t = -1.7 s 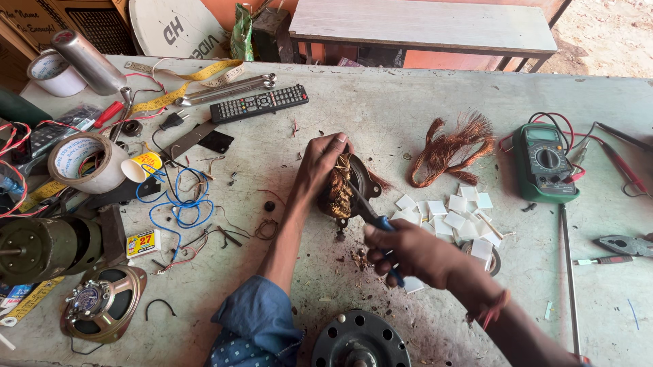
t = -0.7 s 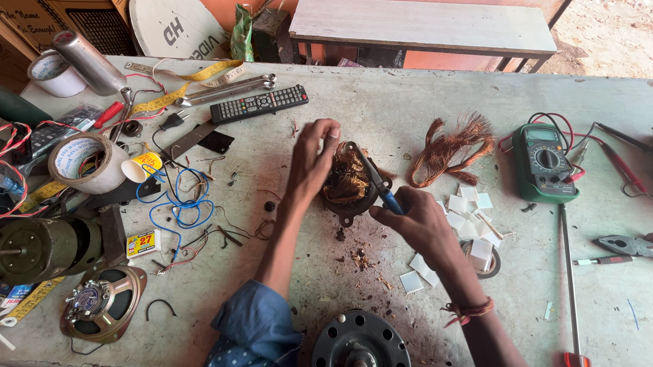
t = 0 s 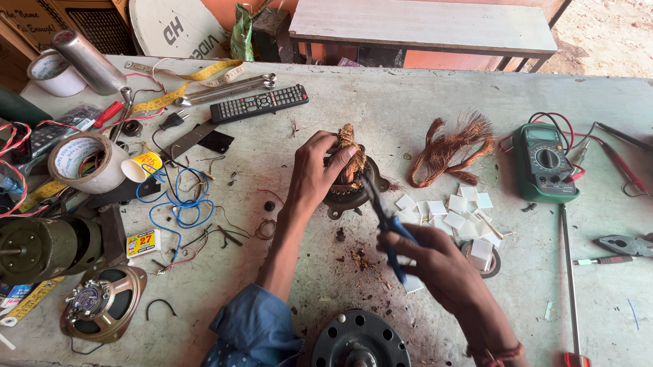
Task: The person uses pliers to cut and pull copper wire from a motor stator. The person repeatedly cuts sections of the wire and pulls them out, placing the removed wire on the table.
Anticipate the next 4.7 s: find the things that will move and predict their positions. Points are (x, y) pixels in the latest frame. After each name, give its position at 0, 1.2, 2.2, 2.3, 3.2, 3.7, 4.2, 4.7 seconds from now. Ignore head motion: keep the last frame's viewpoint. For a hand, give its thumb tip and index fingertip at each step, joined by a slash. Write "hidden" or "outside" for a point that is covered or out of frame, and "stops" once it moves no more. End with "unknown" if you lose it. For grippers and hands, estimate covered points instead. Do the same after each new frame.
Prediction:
left hand: (353, 150)/(342, 148) (359, 156)/(357, 148) (345, 141)/(344, 159) (342, 144)/(349, 152) (343, 146)/(335, 163) (342, 142)/(317, 141) (344, 142)/(333, 162) (347, 141)/(329, 142)
right hand: (393, 238)/(382, 237) (384, 241)/(395, 238) (383, 231)/(402, 215) (378, 243)/(391, 233) (406, 218)/(405, 199) (387, 233)/(379, 238) (389, 246)/(391, 251) (370, 255)/(387, 267)

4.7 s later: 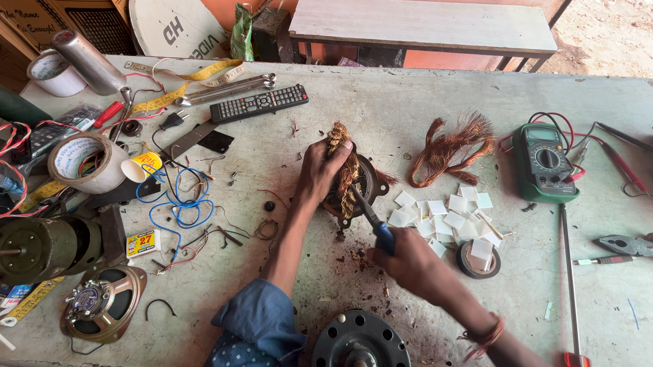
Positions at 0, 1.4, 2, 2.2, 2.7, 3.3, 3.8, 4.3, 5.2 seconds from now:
blue-handled long-nose pliers: (379, 226) (385, 224) (385, 231) (381, 223) (406, 183) (420, 179) (393, 219) (387, 221) (387, 228)
left hand: (346, 141)/(328, 142) (342, 142)/(335, 163) (343, 141)/(335, 165) (341, 144)/(334, 165) (347, 140)/(330, 161) (347, 176)/(332, 161) (361, 166)/(340, 156) (353, 193)/(344, 164) (369, 195)/(361, 155)
right hand: (369, 254)/(385, 266) (381, 249)/(396, 249) (390, 236)/(374, 240) (385, 223)/(360, 231) (403, 202)/(422, 192) (416, 200)/(407, 193) (389, 248)/(394, 241) (385, 242)/(380, 240) (403, 230)/(385, 243)

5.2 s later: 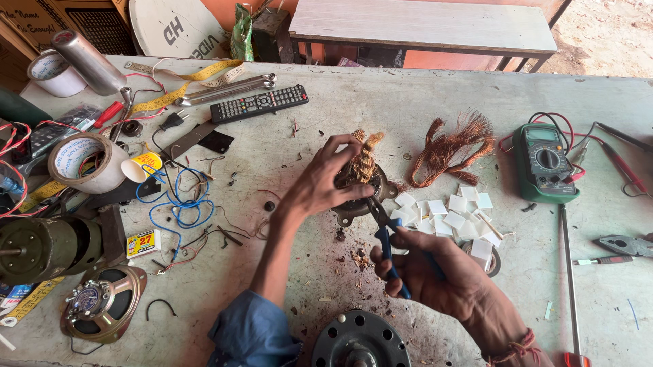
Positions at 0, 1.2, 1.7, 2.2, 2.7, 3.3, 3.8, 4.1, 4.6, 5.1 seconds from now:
blue-handled long-nose pliers: (388, 227) (381, 228) (379, 224) (377, 224) (388, 214) (403, 209) (389, 256) (417, 221) (401, 261) (438, 246)
motor stator with copper windings: (356, 187) (351, 186) (352, 185) (352, 182) (353, 183) (363, 185) (371, 177) (370, 171) (371, 175) (378, 184)
black electrical tape roll: (481, 259) (481, 259) (481, 259) (481, 259) (481, 259) (481, 259) (481, 259) (499, 250) (500, 251) (515, 251)
pile of white insulation paper squares: (447, 215) (447, 215) (447, 215) (447, 215) (447, 215) (447, 215) (447, 215) (460, 209) (454, 213) (463, 209)
left hand: (369, 194)/(362, 154) (355, 159)/(366, 154) (354, 159)/(366, 157) (354, 156)/(364, 155) (355, 157)/(363, 150) (369, 206)/(365, 162) (375, 169)/(355, 155) (369, 159)/(354, 155) (368, 161)/(352, 160) (374, 160)/(346, 167)
right hand: (404, 229)/(386, 242) (387, 236)/(395, 236) (375, 234)/(368, 243) (379, 233)/(370, 238) (381, 233)/(393, 222) (402, 221)/(392, 222) (375, 286)/(404, 240) (426, 230)/(428, 203) (396, 275)/(402, 237) (430, 252)/(459, 251)

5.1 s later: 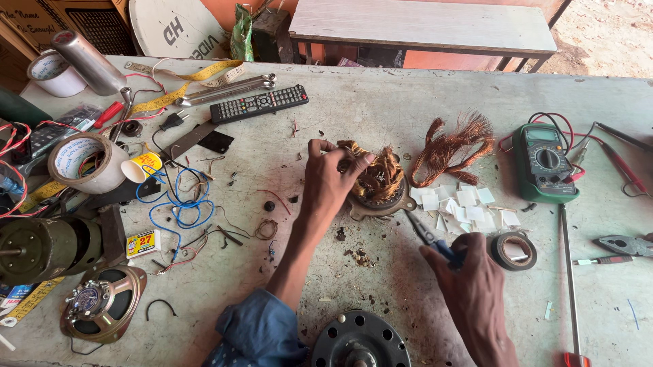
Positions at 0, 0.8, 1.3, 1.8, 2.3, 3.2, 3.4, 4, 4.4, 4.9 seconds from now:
blue-handled long-nose pliers: (437, 246) (421, 261) (429, 259) (431, 264) (425, 257) (414, 234) (411, 238) (415, 233) (412, 232) (406, 236)
left hand: (373, 160)/(346, 167) (407, 211)/(411, 171) (405, 216)/(401, 170) (384, 199)/(384, 161) (388, 191)/(383, 162) (397, 192)/(377, 164) (398, 191)/(373, 163) (394, 187)/(372, 163) (399, 189)/(382, 154) (401, 190)/(382, 167)
right hand: (429, 252)/(458, 251) (415, 288)/(433, 266) (427, 275)/(440, 264) (426, 279)/(431, 266) (428, 276)/(430, 262) (411, 263)/(423, 244) (403, 260)/(418, 249) (408, 261)/(420, 241) (407, 257)/(420, 239) (404, 255)/(408, 269)

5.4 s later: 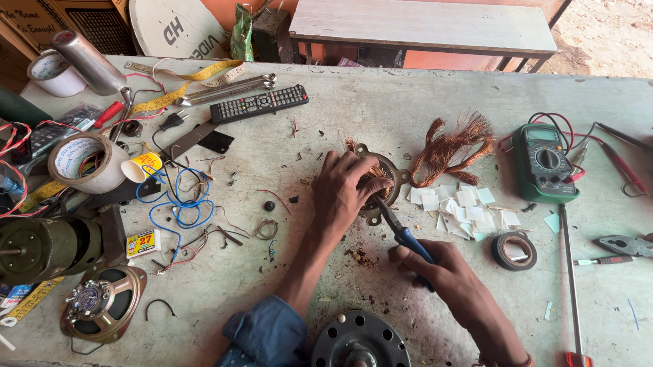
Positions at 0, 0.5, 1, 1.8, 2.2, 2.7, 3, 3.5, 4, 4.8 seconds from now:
left hand: (392, 185)/(374, 164) (395, 182)/(378, 160) (393, 184)/(380, 161) (396, 180)/(381, 153) (395, 182)/(378, 160) (392, 181)/(378, 158) (383, 179)/(389, 158) (383, 178)/(384, 166) (391, 171)/(386, 160) (388, 170)/(381, 157)
right hand: (403, 250)/(397, 259) (398, 245)/(400, 265) (407, 244)/(390, 256) (410, 246)/(393, 256) (402, 249)/(391, 253) (400, 260)/(411, 240) (400, 259)/(412, 241) (395, 260)/(410, 239) (424, 237)/(413, 255) (398, 249)/(401, 271)

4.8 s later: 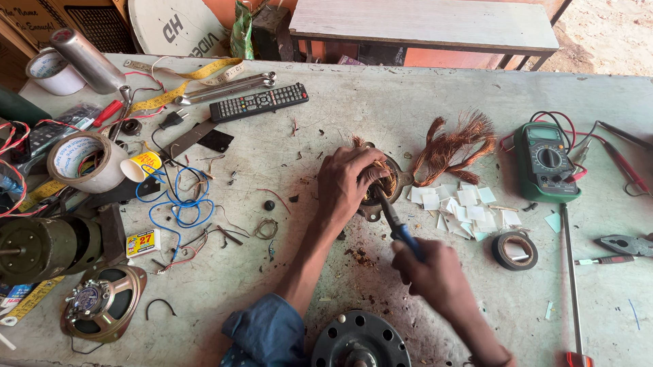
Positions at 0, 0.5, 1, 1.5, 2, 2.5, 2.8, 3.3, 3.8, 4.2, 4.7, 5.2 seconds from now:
blue-handled long-nose pliers: (399, 230) (398, 230) (404, 228) (403, 228) (408, 226) (406, 227) (404, 226) (403, 227) (412, 228) (400, 227) (441, 202) (416, 219)
left hand: (389, 170)/(382, 157) (384, 170)/(374, 158) (388, 167)/(375, 157) (387, 166)/(378, 158) (383, 168)/(371, 157) (385, 166)/(373, 156) (385, 166)/(371, 156) (386, 168)/(372, 158) (386, 165)/(372, 154) (384, 166)/(373, 155) (376, 162)/(378, 150) (372, 153)/(378, 141)
right hand: (399, 249)/(402, 272) (413, 247)/(404, 267) (396, 251)/(412, 247) (422, 240)/(418, 257) (409, 247)/(421, 252) (430, 233)/(417, 242) (397, 256)/(405, 260) (407, 241)/(394, 247) (409, 253)/(409, 244) (394, 250)/(402, 257) (458, 219)/(446, 234) (413, 248)/(405, 240)

